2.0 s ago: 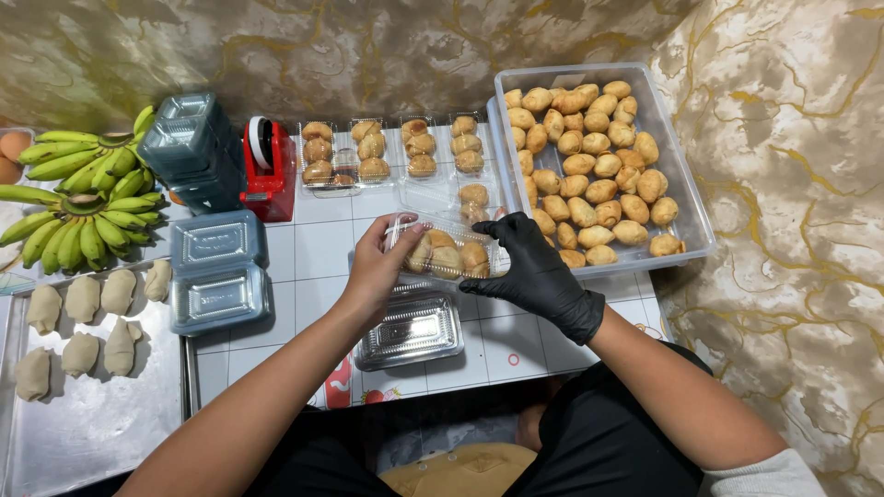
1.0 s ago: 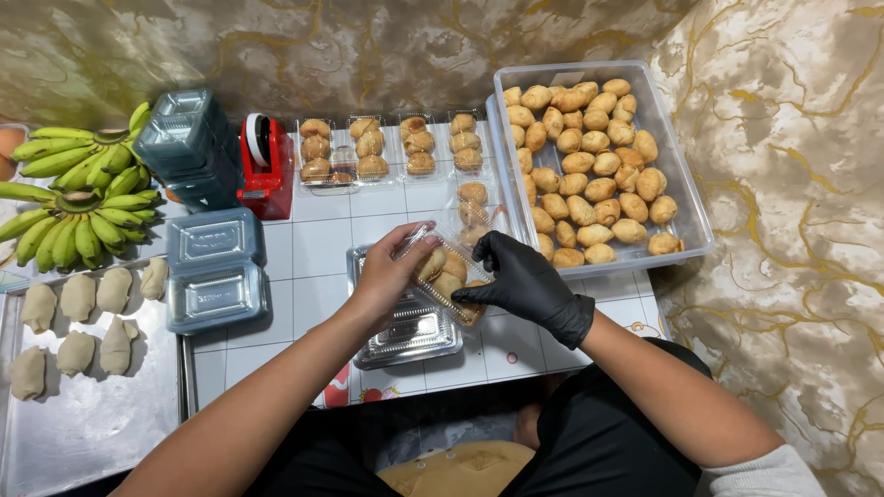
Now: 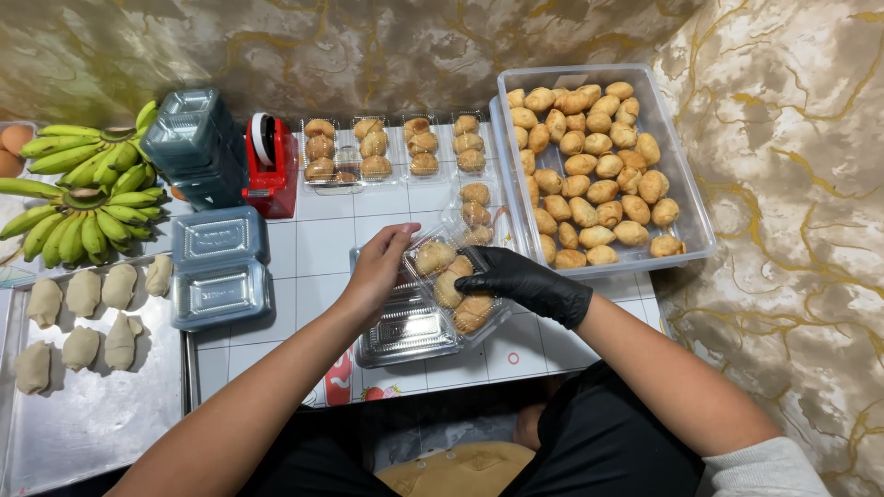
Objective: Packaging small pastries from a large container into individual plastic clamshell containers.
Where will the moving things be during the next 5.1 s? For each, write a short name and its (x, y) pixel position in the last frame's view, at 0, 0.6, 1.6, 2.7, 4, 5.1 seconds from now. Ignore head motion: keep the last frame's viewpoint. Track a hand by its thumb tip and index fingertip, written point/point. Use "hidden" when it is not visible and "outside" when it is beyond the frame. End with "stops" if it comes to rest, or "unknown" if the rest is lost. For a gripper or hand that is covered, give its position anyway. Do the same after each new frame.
clear clamshell with three pastries: (453, 287) (472, 264) (474, 259) (465, 270) (456, 275) (465, 253)
left hand: (407, 222)/(417, 225) (373, 272)/(371, 259) (432, 245)/(446, 252) (429, 239)/(428, 242) (429, 261)/(425, 263) (435, 237)/(433, 236)
right hand: (447, 289)/(442, 266) (484, 253)/(469, 243) (454, 268)/(469, 223) (440, 278)/(456, 231) (445, 278)/(447, 260) (450, 261)/(454, 249)

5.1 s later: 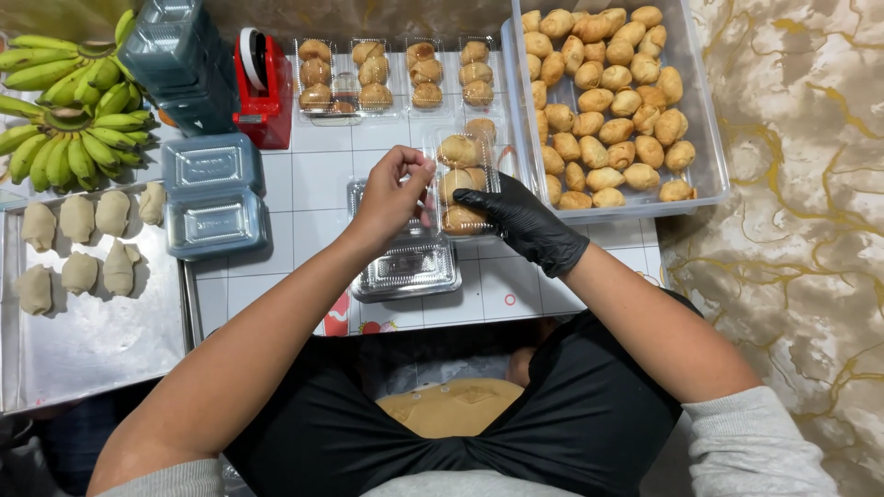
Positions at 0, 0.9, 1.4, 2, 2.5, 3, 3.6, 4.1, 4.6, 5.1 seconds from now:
clear clamshell with three pastries: (463, 185) (465, 181) (479, 169) (485, 161) (488, 161) (486, 164) (484, 166) (481, 172) stops
left hand: (431, 166)/(429, 165) (433, 167)/(435, 168) (421, 174)/(423, 169) (241, 106)/(248, 108) (242, 117)/(245, 121) (252, 133)/(251, 134) (247, 111)/(239, 112) (432, 181)/(457, 138) (438, 182)/(447, 150) (440, 182)/(420, 157)
right hand: (447, 191)/(451, 181) (439, 182)/(442, 156) (458, 169)/(458, 149) (473, 159)/(473, 138) (470, 158)/(473, 136) (469, 163)/(472, 145) (469, 165)/(473, 142) (456, 180)/(470, 141) stops

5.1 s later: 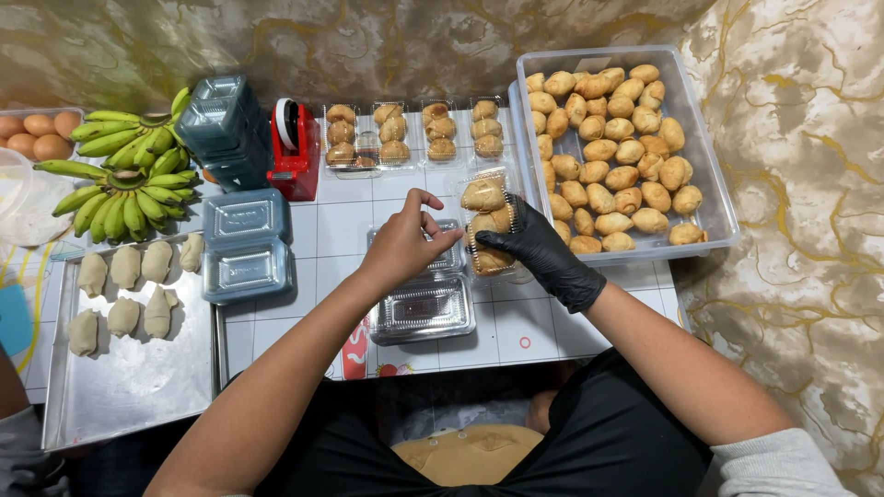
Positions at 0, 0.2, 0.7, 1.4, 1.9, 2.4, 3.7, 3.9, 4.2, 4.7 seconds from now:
clear clamshell with three pastries: (489, 226) (491, 223) (495, 216) (495, 217) (495, 218) (494, 220) (491, 223) (498, 212) (530, 176) (467, 201)
stack of open clear clamshells: (418, 279) (418, 279) (418, 279) (418, 279) (418, 279) (418, 279) (418, 279) (418, 279) (419, 279) (423, 305)
left hand: (453, 233)/(435, 210) (453, 230)/(448, 232) (458, 219)/(461, 221) (461, 219)/(466, 221) (465, 218)/(468, 221) (469, 221)/(472, 223) (466, 228)/(466, 230) (457, 217)/(459, 238) (409, 246)/(404, 214) (391, 268)/(401, 248)
right hand: (468, 238)/(478, 199) (470, 231)/(481, 193) (483, 214)/(484, 199) (491, 204)/(489, 188) (491, 207)/(487, 193) (490, 209)/(487, 193) (480, 211)/(488, 183) (498, 195)/(501, 178) (531, 168)/(541, 144) (467, 196)/(483, 172)

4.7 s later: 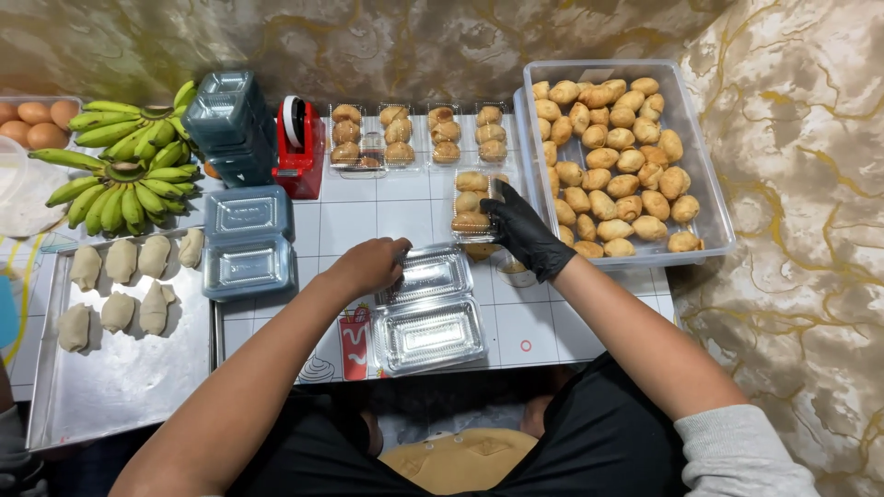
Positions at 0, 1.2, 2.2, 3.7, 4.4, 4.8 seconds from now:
clear clamshell with three pastries: (472, 204) (448, 208) stops
open clear clamshell: hidden (430, 305) (477, 245) (482, 227) (473, 219) (469, 215)
left hand: (395, 269)/(405, 249) (385, 265)/(400, 251) (447, 225)/(460, 227) (448, 214)/(456, 201) (443, 218)/(451, 208) (421, 207)/(429, 198)
right hand: (474, 199)/(488, 177) (472, 238)/(467, 214) (511, 210)/(506, 202) (505, 208)/(494, 197) (495, 213)/(489, 201) (525, 187)/(519, 181)

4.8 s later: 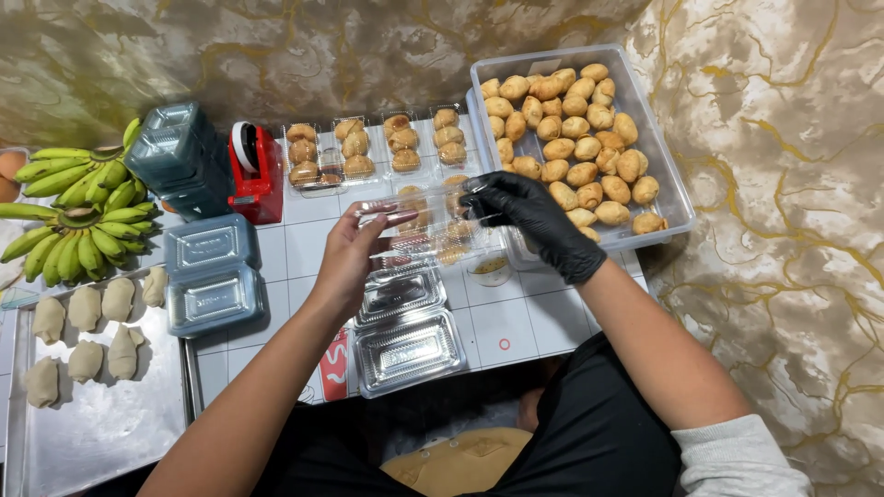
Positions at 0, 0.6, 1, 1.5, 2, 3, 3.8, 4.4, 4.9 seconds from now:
open clear clamshell: (425, 224) (414, 225) (412, 225) (417, 223) (413, 224) (438, 231) (444, 238) (424, 234) (423, 232)
golden oval pastry: (495, 127) (495, 127) (495, 127) (495, 126) (496, 130) (431, 237) (419, 258) (396, 257) (388, 254)
left hand: (376, 221)/(384, 211) (366, 211)/(378, 201) (369, 213)/(381, 205) (368, 212)/(380, 203) (378, 213)/(388, 201) (388, 217)/(416, 205) (391, 234)/(418, 216) (370, 236)/(386, 213) (368, 233)/(383, 212)
right hand: (477, 190)/(471, 184) (533, 154)/(537, 136) (493, 144)/(489, 116) (492, 141)/(494, 117) (490, 144)/(499, 110) (435, 256)/(443, 214) (426, 271)/(428, 238) (540, 154)/(530, 140) (497, 125)/(493, 96)

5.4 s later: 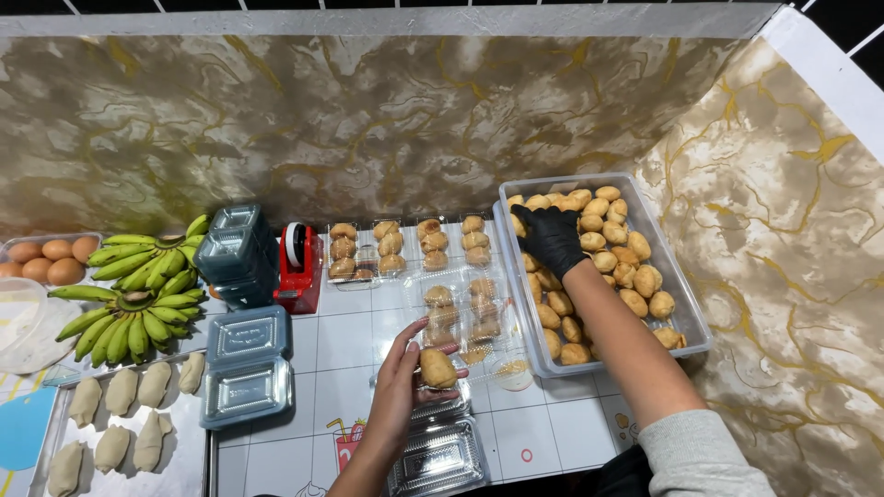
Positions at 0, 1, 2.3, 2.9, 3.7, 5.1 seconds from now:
open clear clamshell: (463, 342) (461, 340) (452, 352) (458, 359) stops
golden oval pastry: (437, 367) (441, 361) (434, 378) (440, 385) stops
golden oval pastry: (518, 225) (490, 333) (488, 349) (493, 358) stops
left hand: (415, 342)/(427, 317) (418, 335)/(436, 323) (406, 354)/(428, 337) (411, 358)/(438, 342) stops
right hand: (517, 238)/(514, 208) (484, 351)/(489, 304) (475, 360)/(485, 319) (584, 243)/(585, 232) (565, 215)/(575, 200) (574, 208)/(573, 199)

